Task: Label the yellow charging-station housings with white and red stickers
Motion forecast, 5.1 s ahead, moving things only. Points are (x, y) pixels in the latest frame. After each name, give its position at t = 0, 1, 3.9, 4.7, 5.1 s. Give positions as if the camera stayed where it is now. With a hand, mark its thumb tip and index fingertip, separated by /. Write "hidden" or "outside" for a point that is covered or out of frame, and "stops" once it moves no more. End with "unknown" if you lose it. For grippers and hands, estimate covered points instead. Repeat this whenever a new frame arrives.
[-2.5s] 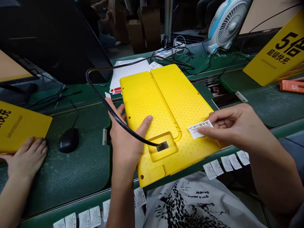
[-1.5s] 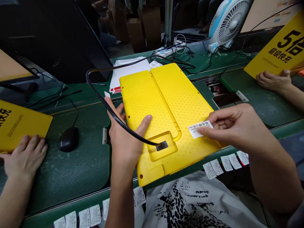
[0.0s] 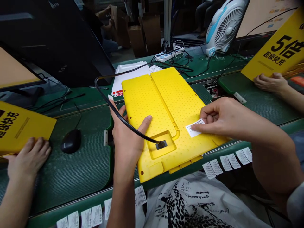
yellow charging-station housing: (164, 120) (167, 120) (178, 130) stops
red strip sticker: (111, 98) (109, 98) (81, 105) (145, 91) (161, 102)
left hand: (150, 117)/(109, 98) (149, 117)/(108, 99) (104, 112)/(88, 99) (111, 113)/(97, 94) (125, 119)/(125, 115)
right hand: (193, 128)/(211, 129) (204, 126)/(215, 127) (205, 96)/(197, 100) (195, 59)/(195, 55) (199, 79)/(198, 77)

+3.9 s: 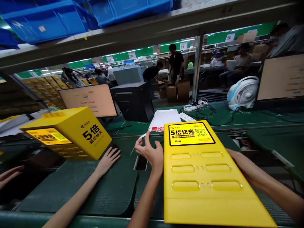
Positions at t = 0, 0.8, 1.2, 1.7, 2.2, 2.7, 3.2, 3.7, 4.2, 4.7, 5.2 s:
red strip sticker: (144, 135) (181, 136) (189, 143) (193, 142) (196, 144) (195, 147) stops
left hand: (153, 141)/(148, 132) (163, 144)/(156, 132) (166, 149)/(165, 146) (168, 146)/(167, 147) (172, 145)/(169, 146) (172, 148)/(174, 151) stops
right hand: (223, 145)/(218, 147) (207, 127)/(207, 126) (211, 135)/(212, 133) (221, 137)/(220, 133) (223, 140)/(224, 137) (216, 144)/(218, 144) stops

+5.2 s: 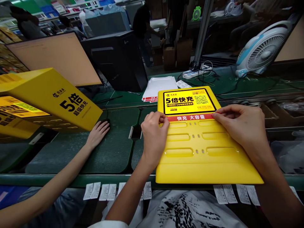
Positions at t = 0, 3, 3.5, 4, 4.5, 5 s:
red strip sticker: hidden hidden hidden (170, 85) (190, 136) (230, 162)
white sticker backing sheet: hidden hidden (159, 87) (172, 69) (199, 120) (173, 185)
left hand: (163, 120)/(166, 121) (199, 114)/(200, 112) (162, 97)/(159, 95) (167, 87)/(162, 82) (189, 140)/(181, 127) (233, 172)/(236, 149)

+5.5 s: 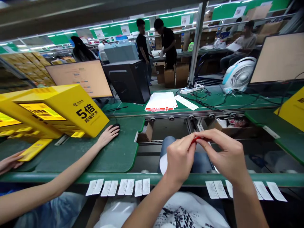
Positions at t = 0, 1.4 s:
red strip sticker: (196, 138) (172, 149)
left hand: (196, 142)/(200, 135) (74, 218)/(74, 223)
right hand: (200, 138)/(195, 137) (191, 141)/(191, 138)

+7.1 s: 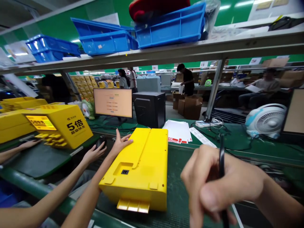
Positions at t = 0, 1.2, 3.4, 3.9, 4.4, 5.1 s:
yellow charging-station housing: hidden (189, 173) (184, 165) (193, 171) (195, 171) (197, 172)
white label sticker: hidden hidden outside outside (222, 182) (221, 182)
red strip sticker: hidden (146, 106) (183, 114) (181, 117) (180, 118) (179, 118)
black power cable: (222, 168) (160, 112) (175, 137) stops
green conveyor pallet: (173, 190) (228, 220) (164, 182) stops
right hand: (196, 197)/(184, 223) (228, 184)/(235, 196) outside outside (219, 179)/(224, 181) (219, 177)/(224, 181)

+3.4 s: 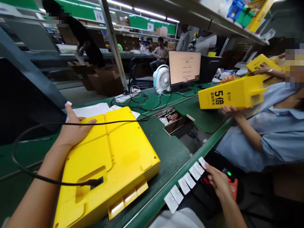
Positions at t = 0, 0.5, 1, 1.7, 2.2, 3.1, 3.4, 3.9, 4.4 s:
yellow charging-station housing: (107, 165) (120, 160) (122, 159) (125, 158) stops
white label sticker: (203, 163) (181, 151) (135, 159) (135, 159) (135, 159) (134, 159) (134, 159) (134, 159) (137, 158)
red strip sticker: (68, 104) (70, 109) (68, 110) (66, 112) stops
left hand: (99, 119)/(67, 104) (95, 125)/(67, 109) unknown
right hand: (206, 164)/(206, 167) (179, 152)/(184, 148) (131, 159)/(138, 155) (132, 157)/(138, 155) (132, 158)/(138, 156) (132, 157)/(136, 156) (132, 159)/(135, 157) (131, 157)/(135, 157) (136, 156)/(141, 155)

